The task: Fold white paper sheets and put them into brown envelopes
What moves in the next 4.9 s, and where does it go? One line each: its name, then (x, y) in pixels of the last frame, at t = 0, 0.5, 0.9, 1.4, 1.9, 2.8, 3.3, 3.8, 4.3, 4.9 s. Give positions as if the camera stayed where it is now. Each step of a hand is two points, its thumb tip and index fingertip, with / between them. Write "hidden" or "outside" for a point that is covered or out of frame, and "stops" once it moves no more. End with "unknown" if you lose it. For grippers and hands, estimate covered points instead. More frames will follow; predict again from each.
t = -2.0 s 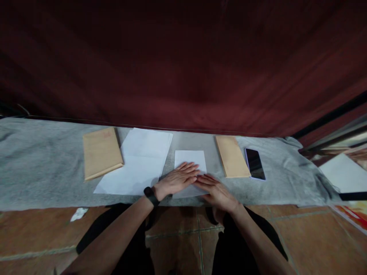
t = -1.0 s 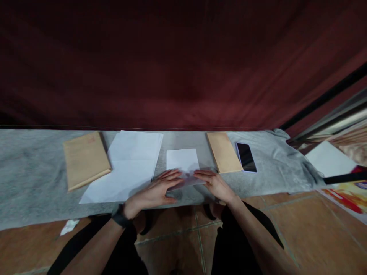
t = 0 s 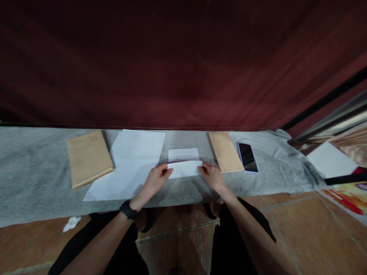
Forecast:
folded white paper sheet: (184, 163) (184, 162) (184, 160) (184, 159) (184, 160) (184, 159) (184, 159) (183, 158) (185, 158) (186, 155)
left hand: (173, 170)/(166, 176) (171, 163)/(170, 165) (170, 158)/(169, 158) (170, 156)/(168, 154) (171, 154)/(168, 154) (190, 167)/(184, 155) (177, 166)/(172, 155) (187, 167)/(189, 153) (181, 161)/(178, 150) (183, 159)/(179, 149)
right hand: (199, 168)/(200, 172) (197, 162)/(200, 161) (197, 158)/(201, 158) (198, 156)/(201, 157) (181, 168)/(180, 157) (188, 169)/(186, 157) (196, 166)/(198, 156) (184, 160)/(183, 151) (192, 160)/(196, 150) (199, 154)/(197, 156)

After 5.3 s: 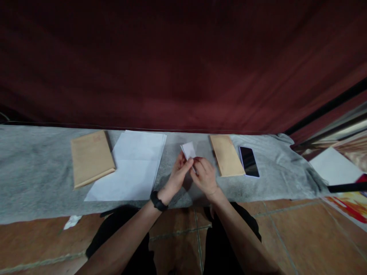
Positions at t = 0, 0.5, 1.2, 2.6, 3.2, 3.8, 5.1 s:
folded white paper sheet: (189, 153) (188, 164) (185, 165) stops
left hand: (193, 159)/(191, 151) (181, 159)/(181, 157) (174, 162)/(173, 151) (187, 172)/(188, 159) (180, 168)/(177, 156) (179, 167)/(173, 154) (188, 176)/(188, 164)
right hand: (192, 167)/(189, 163) (202, 159)/(203, 152) (198, 163)/(198, 153) (189, 166)/(187, 156) (186, 167)/(189, 156) (191, 166)/(197, 155) (191, 170)/(190, 160)

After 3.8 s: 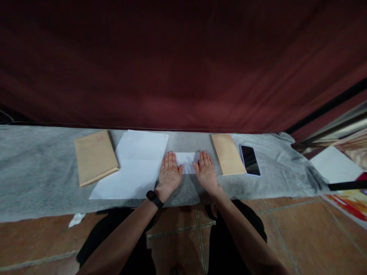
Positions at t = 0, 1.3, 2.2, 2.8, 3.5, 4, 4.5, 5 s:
left hand: (181, 166)/(174, 153) (189, 175)/(189, 163) (188, 184)/(190, 170) (187, 177)/(176, 160) (185, 171)/(186, 158) (183, 166)/(181, 153) (181, 166)/(176, 153) (190, 172)/(193, 159)
right hand: (193, 165)/(198, 154) (193, 168)/(192, 159) (186, 167)/(185, 158) (192, 167)/(195, 155) (188, 171)/(187, 159) (192, 170)/(194, 158) (197, 168)/(200, 157) (188, 166)/(188, 156)

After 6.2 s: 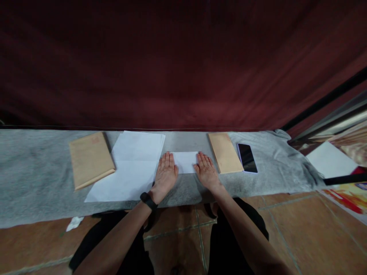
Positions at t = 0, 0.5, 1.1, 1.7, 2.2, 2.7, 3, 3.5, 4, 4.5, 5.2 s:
folded white paper sheet: (184, 163) (184, 162) (181, 154) (188, 153) (186, 161) (191, 159) (180, 162) (185, 164) stops
right hand: (195, 166)/(198, 155) (195, 166)/(199, 155) (190, 166)/(194, 151) (195, 158)/(192, 158) (196, 158)/(195, 157) (203, 156)/(206, 156) (193, 167)/(196, 171) (198, 169)/(197, 173) (199, 162)/(199, 162) (187, 170)/(190, 159) (192, 171)/(198, 157)

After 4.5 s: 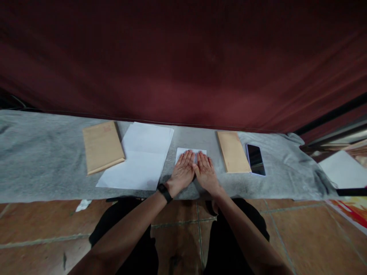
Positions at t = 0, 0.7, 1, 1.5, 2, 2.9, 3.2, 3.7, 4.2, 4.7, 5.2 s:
left hand: (192, 167)/(195, 155) (183, 164)/(179, 152) (193, 172)/(195, 158) (195, 177)/(200, 162) (193, 171)/(194, 158) (186, 163)/(184, 150) (185, 163)/(183, 150) (195, 171)/(200, 162) (204, 161)/(208, 152) (199, 172)/(202, 163) (192, 180)/(194, 169)
right hand: (194, 166)/(197, 155) (199, 167)/(205, 154) (200, 166)/(205, 155) (191, 169)/(192, 157) (194, 167)/(193, 156) (198, 164)/(204, 153) (200, 166)/(207, 155) (200, 181)/(203, 169) (202, 179)/(201, 169) (206, 176)/(201, 170) (187, 171)/(184, 162)

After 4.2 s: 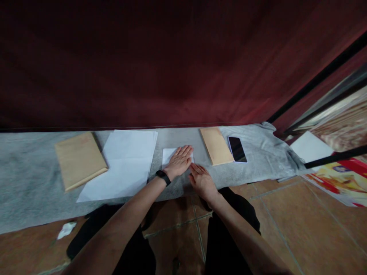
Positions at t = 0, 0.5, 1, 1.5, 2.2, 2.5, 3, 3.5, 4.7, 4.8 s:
left hand: (190, 158)/(193, 150) (186, 170)/(189, 161) (181, 179)/(182, 168) (174, 164)/(170, 153) (176, 163)/(166, 151) (171, 161)/(165, 151) (185, 172)/(186, 160) (180, 167)/(182, 157) unknown
right hand: (190, 176)/(188, 167) (193, 172)/(188, 168) (174, 170)/(170, 163) (178, 163)/(180, 152) (190, 160)/(191, 150) (193, 158)/(192, 150) (193, 157)/(192, 150) (184, 168)/(185, 156) (177, 172)/(181, 156) (179, 169)/(181, 156)

